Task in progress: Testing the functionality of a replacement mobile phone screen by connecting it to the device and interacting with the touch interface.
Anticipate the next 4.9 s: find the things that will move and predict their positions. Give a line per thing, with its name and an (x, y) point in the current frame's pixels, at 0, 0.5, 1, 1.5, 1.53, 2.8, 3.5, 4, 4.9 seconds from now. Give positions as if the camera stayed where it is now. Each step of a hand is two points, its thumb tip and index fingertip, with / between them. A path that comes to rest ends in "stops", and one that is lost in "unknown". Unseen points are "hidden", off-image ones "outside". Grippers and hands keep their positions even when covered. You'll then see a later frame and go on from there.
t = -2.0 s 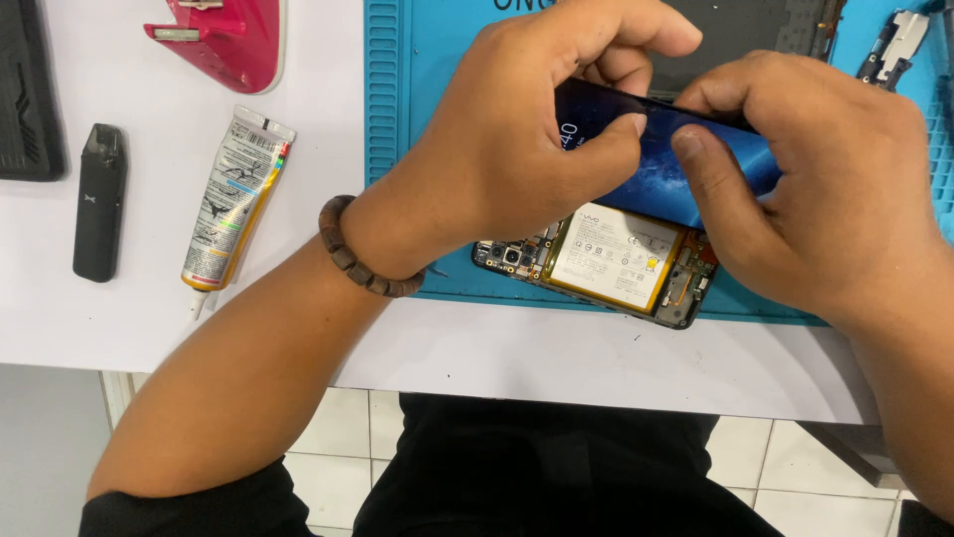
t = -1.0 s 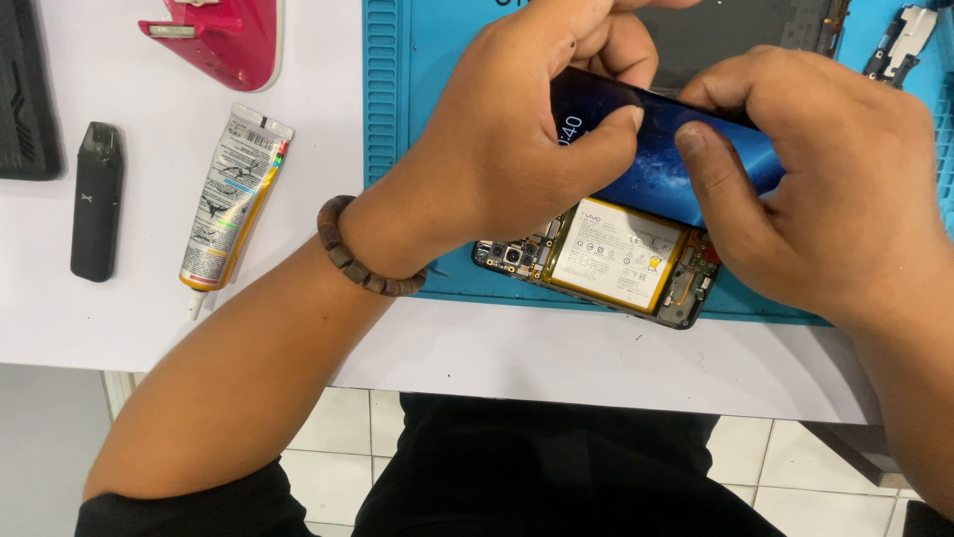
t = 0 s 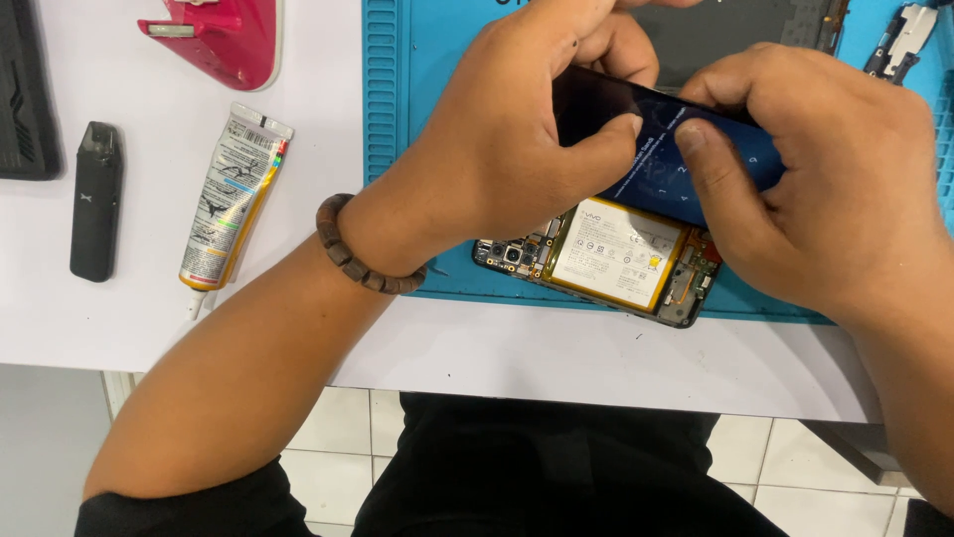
replacement phone touchscreen panel: (662, 155) (663, 152) (669, 145) (658, 148) (657, 148) (658, 145) (656, 141) (659, 130) (646, 140)
left hand: (627, 120)/outside (645, 119)/(627, 81) (637, 100)/outside (632, 111)/outside (631, 111)/outside (632, 107)/outside (628, 83)/outside (597, 50)/outside (571, 60)/outside
right hand: (698, 130)/(692, 108) (708, 121)/(690, 105) (766, 181)/(732, 90) (677, 195)/(706, 97) (677, 195)/(706, 96) (711, 169)/(704, 84) (749, 105)/(701, 93) (749, 117)/(712, 96) (758, 88)/(712, 95)

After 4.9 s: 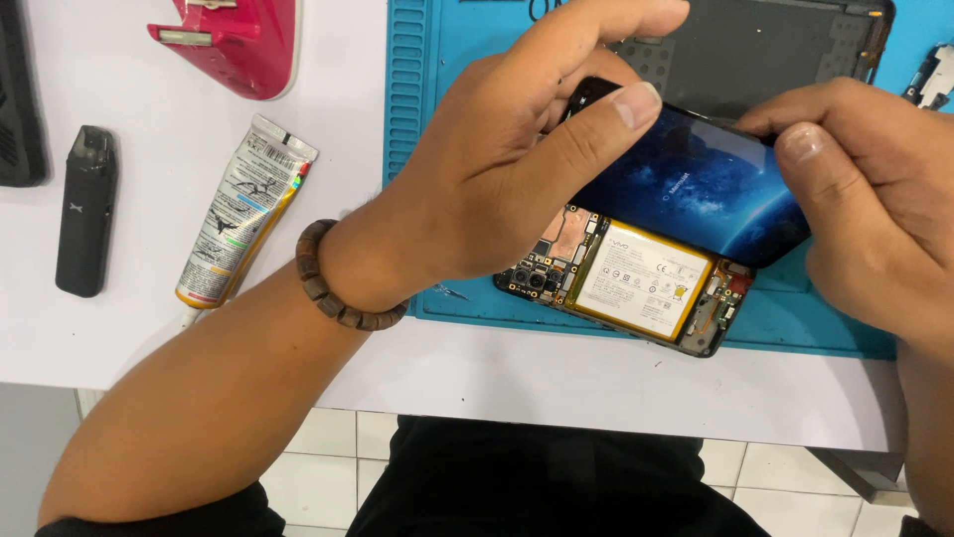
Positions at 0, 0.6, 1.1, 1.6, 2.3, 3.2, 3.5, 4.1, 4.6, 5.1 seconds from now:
replacement phone touchscreen panel: (686, 176) (685, 175) (682, 179) (707, 184) (705, 183) (706, 185) (709, 184) (696, 184) (699, 186) (688, 181)
left hand: (632, 102)/(674, 13) (641, 132)/(675, 41) outside/(537, 24) (647, 102)/(664, 30) (661, 116)/(665, 72) (650, 121)/(665, 54) (646, 121)/(666, 67) (649, 118)/(672, 59) (630, 121)/(628, 62) (563, 186)/(596, 90)
right hand: (799, 128)/(744, 129) (796, 130)/(747, 142) (807, 135)/(743, 141) (784, 237)/(743, 133) (776, 235)/(737, 138) (767, 229)/(739, 136) (781, 202)/(740, 137) (797, 160)/(713, 119) (801, 150)/(722, 128) (791, 154)/(721, 126)

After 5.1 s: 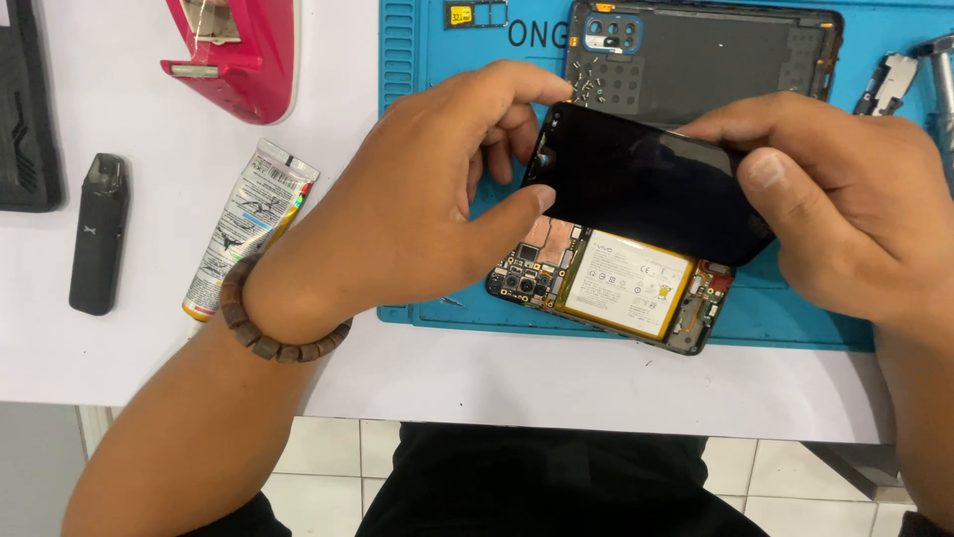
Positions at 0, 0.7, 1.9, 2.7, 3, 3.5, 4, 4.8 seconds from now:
left hand: (543, 193)/(569, 103) (517, 115)/(546, 47) (596, 176)/(618, 96) (599, 180)/(620, 103) (596, 177)/(622, 105) (598, 179)/(623, 102) (599, 176)/(623, 101) (603, 185)/(620, 97)
right hand: (754, 156)/(693, 133) (753, 168)/(695, 135) (734, 250)/(706, 125) (721, 246)/(721, 129) (700, 247)/(719, 128) (740, 215)/(720, 126) (750, 208)/(724, 127) (698, 209)/(721, 138)

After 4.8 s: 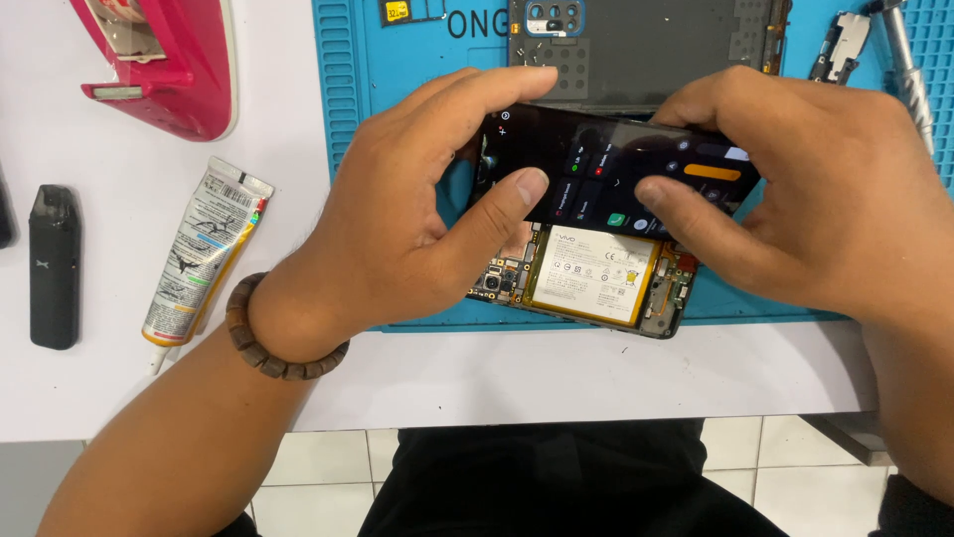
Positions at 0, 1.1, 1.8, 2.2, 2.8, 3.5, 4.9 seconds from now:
left hand: (536, 178)/(548, 85) (535, 176)/(548, 82) (542, 173)/(559, 78) (559, 163)/(578, 53) (526, 147)/(581, 9) (461, 199)/(479, 73) (474, 179)/(521, 99)
right hand: (657, 192)/(674, 116) (630, 190)/(669, 114) (669, 195)/(659, 119) (660, 175)/(666, 128) (663, 167)/(657, 124) (663, 171)/(654, 128) (639, 190)/(605, 126)

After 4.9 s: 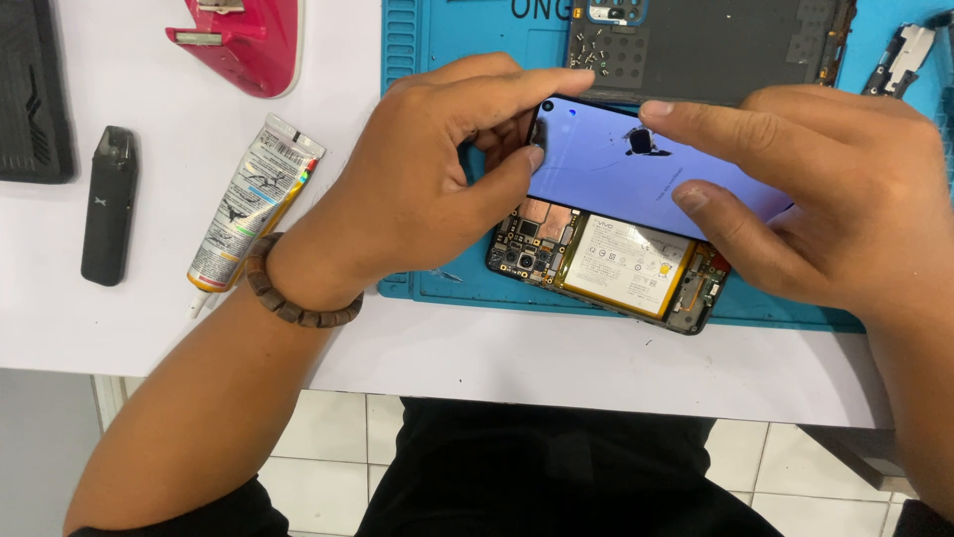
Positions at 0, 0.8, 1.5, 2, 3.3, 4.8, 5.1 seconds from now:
left hand: (532, 151)/(590, 75) (588, 151)/(633, 7) (633, 147)/(694, 29) (641, 143)/(697, 44) (645, 148)/(718, 30) (644, 141)/(705, 31) (644, 138)/(709, 19)
right hand: (688, 179)/(662, 113) (686, 181)/(668, 111) (718, 168)/(671, 116) (721, 167)/(671, 114) (709, 178)/(674, 115) (695, 193)/(671, 116) (697, 190)/(669, 117)

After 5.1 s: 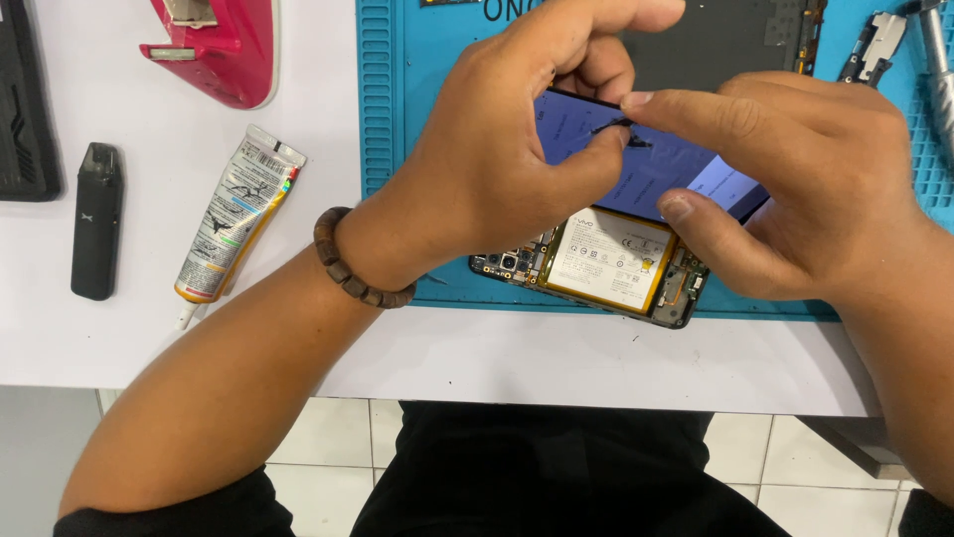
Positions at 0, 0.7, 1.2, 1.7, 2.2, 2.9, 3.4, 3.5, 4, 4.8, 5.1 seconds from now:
left hand: (613, 133)/(667, 13) (613, 145)/(663, 2) (605, 120)/(668, 13) (612, 147)/(657, 6) (603, 161)/(639, 69) (611, 134)/(663, 23) (630, 162)/(629, 86) (627, 167)/(629, 85) (618, 144)/(668, 14) (608, 115)/(662, 10) (641, 169)/(636, 88)
right hand: (671, 184)/(641, 111) (676, 183)/(646, 113) (751, 180)/(650, 105) (760, 203)/(673, 76) (733, 202)/(667, 85) (695, 198)/(647, 102) stops

